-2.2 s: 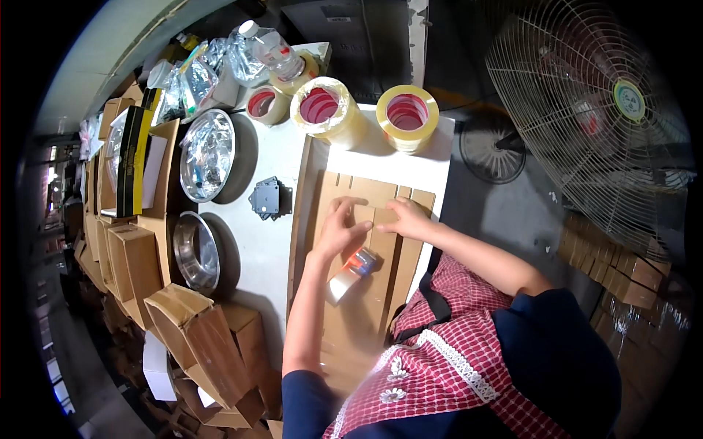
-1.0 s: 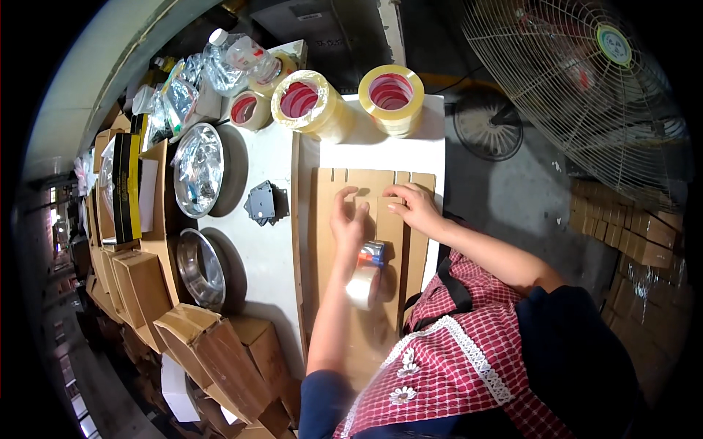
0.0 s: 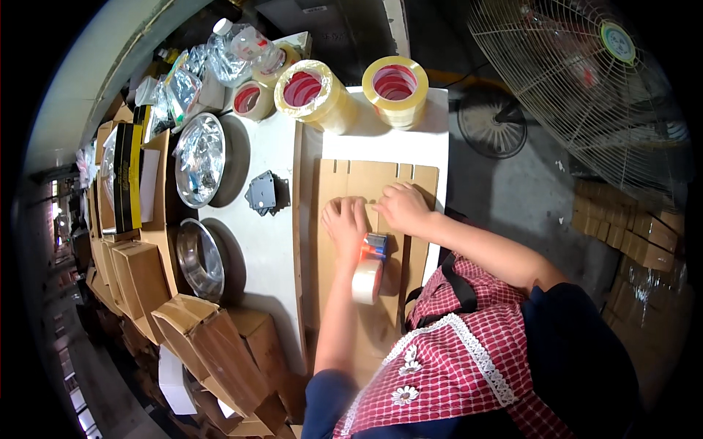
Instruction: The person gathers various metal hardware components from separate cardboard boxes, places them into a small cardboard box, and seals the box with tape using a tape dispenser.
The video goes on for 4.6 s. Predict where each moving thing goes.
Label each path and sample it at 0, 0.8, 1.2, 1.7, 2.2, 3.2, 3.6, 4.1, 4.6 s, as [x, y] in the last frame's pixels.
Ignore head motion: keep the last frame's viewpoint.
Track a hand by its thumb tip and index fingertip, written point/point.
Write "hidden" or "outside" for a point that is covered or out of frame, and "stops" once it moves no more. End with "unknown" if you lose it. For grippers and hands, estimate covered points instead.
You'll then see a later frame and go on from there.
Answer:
long brown cardboard box: [375, 309] [393, 306] [394, 310] [393, 307] [383, 349] [405, 328] [408, 315] stops
orange and blue tape dispenser: [370, 267] [411, 288] [412, 289] [395, 301] [387, 354] [455, 374] [453, 352] [460, 330] [474, 317]
left hand: [359, 203]/[355, 200] [430, 222]/[431, 220] [431, 221]/[429, 212] [429, 243]/[428, 218] [436, 269]/[434, 247] [445, 274]/[447, 251] [438, 270]/[446, 237] [424, 258]/[438, 241] [444, 288]/[445, 254]
right hand: [376, 209]/[383, 207] [441, 234]/[448, 224] [442, 233]/[446, 224] [431, 234]/[440, 229] [402, 308]/[392, 299] [430, 328]/[473, 268] [465, 292]/[471, 258] [471, 281]/[477, 247] [478, 279]/[482, 238]

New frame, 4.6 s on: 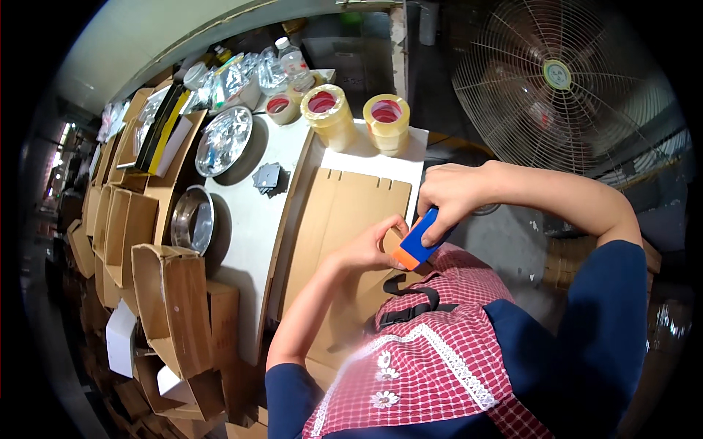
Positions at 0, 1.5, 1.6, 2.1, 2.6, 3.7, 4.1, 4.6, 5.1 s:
long brown cardboard box: [365, 294] [372, 291] [375, 290] [366, 293] [354, 310] [328, 379] [334, 361] [328, 360] [328, 360]
orange and blue tape dispenser: [422, 239] [446, 199] [441, 206] [403, 229] [369, 203] [343, 250] [369, 200] [335, 144] [323, 91]
left hand: [404, 269]/[408, 240] [400, 258]/[389, 253] [403, 258]/[392, 252] [399, 254]/[386, 246] [379, 232]/[375, 231] [324, 369]/[334, 367] [336, 357]/[325, 364] [344, 308]/[317, 317] [359, 301]/[333, 309]
right hand: [432, 245]/[438, 220] [458, 205]/[457, 190] [452, 208]/[449, 192] [403, 231]/[412, 217] [390, 225]/[388, 216] [316, 295]/[289, 279] [368, 223]/[346, 204] [362, 155]/[351, 146] [293, 145]/[271, 125]

